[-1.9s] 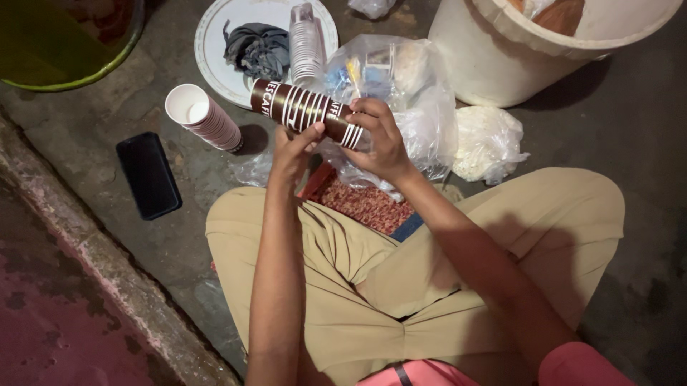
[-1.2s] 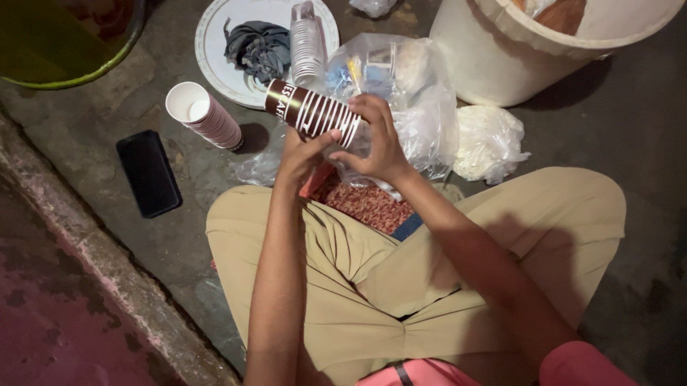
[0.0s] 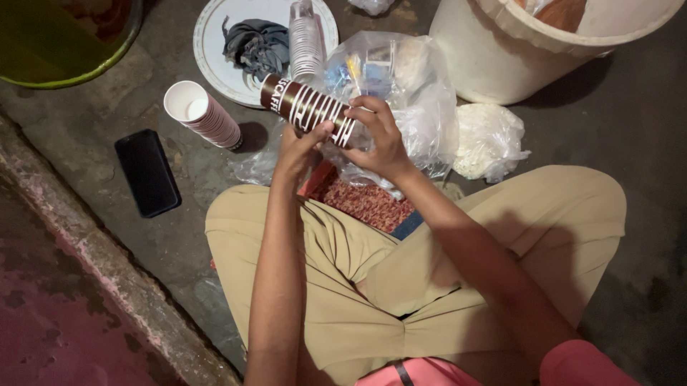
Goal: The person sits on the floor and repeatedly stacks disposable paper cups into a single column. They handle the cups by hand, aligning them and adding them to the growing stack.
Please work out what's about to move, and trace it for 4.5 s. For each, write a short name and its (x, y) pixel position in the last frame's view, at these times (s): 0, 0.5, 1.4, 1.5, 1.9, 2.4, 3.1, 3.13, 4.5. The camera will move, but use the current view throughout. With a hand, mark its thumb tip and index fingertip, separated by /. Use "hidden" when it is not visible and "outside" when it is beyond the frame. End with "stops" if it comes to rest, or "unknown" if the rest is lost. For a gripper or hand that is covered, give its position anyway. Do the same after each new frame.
right hand: (340, 147)/(349, 114) (334, 153)/(361, 89) (339, 141)/(353, 108) (338, 141)/(351, 112) (333, 154)/(349, 99) (348, 143)/(354, 100) (337, 147)/(355, 96) (337, 146)/(352, 97) (340, 146)/(353, 107)

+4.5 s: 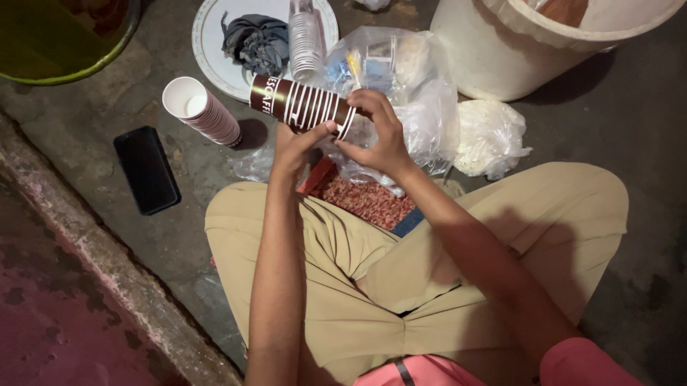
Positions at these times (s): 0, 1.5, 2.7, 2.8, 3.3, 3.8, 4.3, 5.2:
short stack of brown Nescafe paper cups: (304, 106) (309, 105) (313, 107) (314, 107) (320, 108) (317, 111) (317, 110) (323, 109)

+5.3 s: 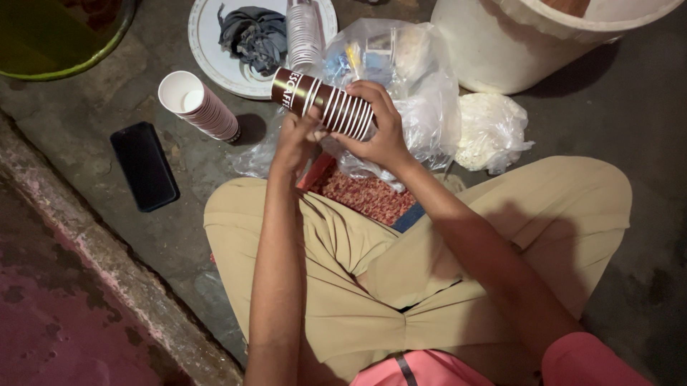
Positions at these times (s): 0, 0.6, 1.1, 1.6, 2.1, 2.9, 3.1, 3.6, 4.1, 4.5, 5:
short stack of brown Nescafe paper cups: (324, 104) (328, 110) (327, 109) (326, 109) (332, 110) stops
left hand: (315, 110)/(323, 105) (317, 111)/(315, 93) (337, 128)/(323, 100) (334, 123)/(321, 102) (328, 122)/(314, 101) (335, 124)/(326, 104) (335, 124)/(323, 100) (335, 124)/(329, 106) (328, 113)/(315, 93) (330, 119)/(325, 109) (323, 112)/(312, 94)
right hand: (335, 136)/(350, 92) (334, 138)/(350, 95) (340, 138)/(349, 96) (337, 139)/(348, 100) (340, 136)/(350, 97) (341, 138)/(349, 100) (339, 139)/(350, 104) (339, 137)/(344, 105) (339, 135)/(346, 107) (333, 143)/(339, 101) (338, 136)/(344, 101)

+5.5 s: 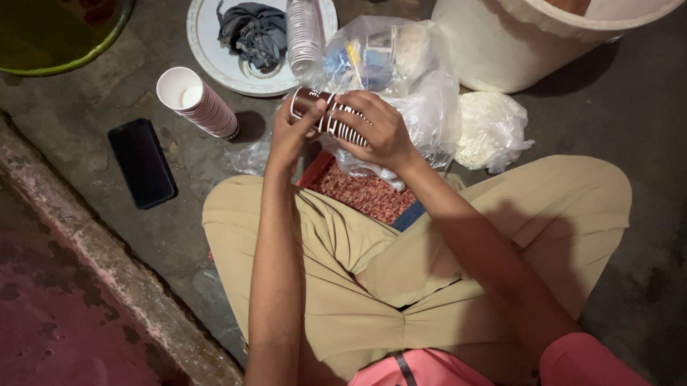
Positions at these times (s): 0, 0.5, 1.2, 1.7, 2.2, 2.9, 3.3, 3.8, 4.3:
short stack of brown Nescafe paper cups: (331, 116) (327, 115) (338, 97) (336, 100) (337, 111) (375, 119) (351, 92) (263, 89) (260, 85)
tall stack of brown paper cups: (198, 103) (198, 103) (198, 103) (198, 103) (198, 103) (198, 103) (198, 103) (262, 135) (265, 128)
left hand: (320, 104)/(316, 103) (320, 102)/(316, 94) (349, 128)/(319, 75) (345, 130)/(320, 87) (341, 130)/(321, 87) (364, 143)/(343, 102) (258, 139)/(250, 135) (237, 149)/(239, 150) (247, 138)/(250, 134)
right hand: (335, 136)/(335, 111) (327, 154)/(324, 98) (350, 110)/(351, 75) (347, 118)/(348, 80) (364, 107)/(346, 92) (366, 138)/(407, 89) (345, 111)/(383, 70) (261, 119)/(270, 66) (262, 116)/(265, 68)

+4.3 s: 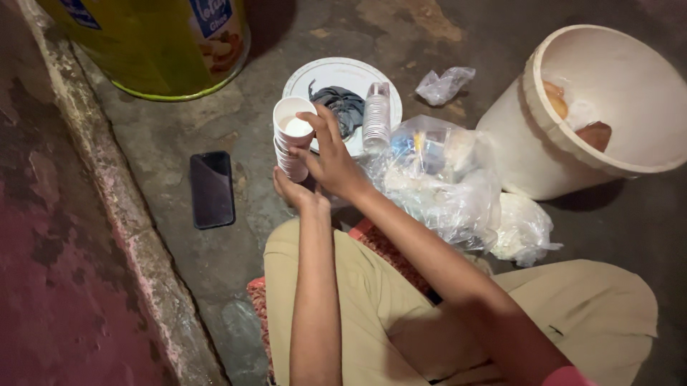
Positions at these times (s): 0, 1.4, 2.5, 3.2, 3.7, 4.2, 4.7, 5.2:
short stack of brown Nescafe paper cups: (293, 127) (327, 180) (371, 185) (385, 184) (385, 183) (381, 180) (382, 181) (378, 193)
tall stack of brown paper cups: (292, 163) (299, 149) (334, 118) (349, 115) (349, 116) (344, 115) (346, 117) (329, 131)
clear plastic cup sleeve: (305, 183) (305, 183) (305, 183) (305, 183) (260, 199) (275, 187) (261, 165) (224, 110)
left hand: (275, 170)/(277, 168) (282, 144)/(297, 136) (301, 141)/(294, 128) (307, 165)/(278, 152) (324, 153)/(308, 152) (319, 153)/(313, 165) (311, 152)/(302, 156) (279, 144)/(266, 117)
right hand: (294, 152)/(302, 113) (335, 186)/(316, 143) (373, 160)/(351, 129) (393, 156)/(360, 150) (393, 157)/(364, 140) (386, 156)/(361, 137) (386, 157)/(364, 131) (375, 169)/(352, 139)

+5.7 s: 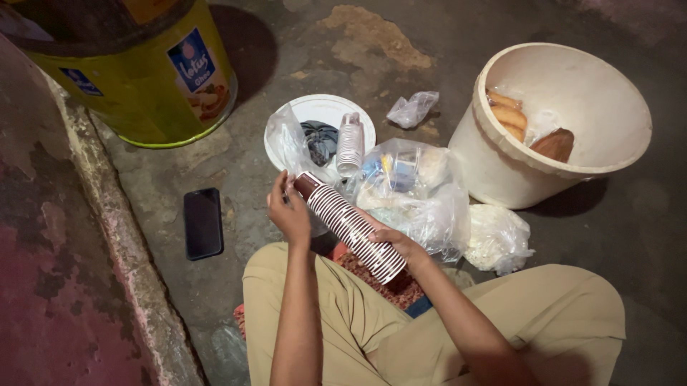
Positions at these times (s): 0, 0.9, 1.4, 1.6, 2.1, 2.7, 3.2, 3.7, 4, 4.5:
tall stack of brown paper cups: (327, 205) (346, 192) (345, 187) (346, 186) (334, 200) (325, 213) (326, 219) (329, 209) (331, 203) (346, 187)
clear plastic cup sleeve: (292, 150) (334, 144) (312, 146) (304, 155) (292, 166) (286, 187) (286, 189) (294, 169) (295, 157) (329, 141)
left hand: (289, 188)/(283, 172) (329, 188)/(310, 171) (321, 191)/(322, 182) (327, 192)/(327, 188) (319, 183)/(303, 169) (284, 182)/(289, 190) (301, 189)/(307, 192) (315, 184)/(296, 178) (307, 189)/(305, 183) (334, 190)/(316, 173)
right hand: (374, 236)/(351, 208) (374, 227)/(364, 197) (378, 225)/(365, 195) (380, 224)/(365, 194) (374, 234)/(355, 202) (361, 250)/(346, 207) (356, 256)/(342, 210) (355, 246)/(347, 204) (358, 242)/(351, 202) (366, 230)/(366, 191)

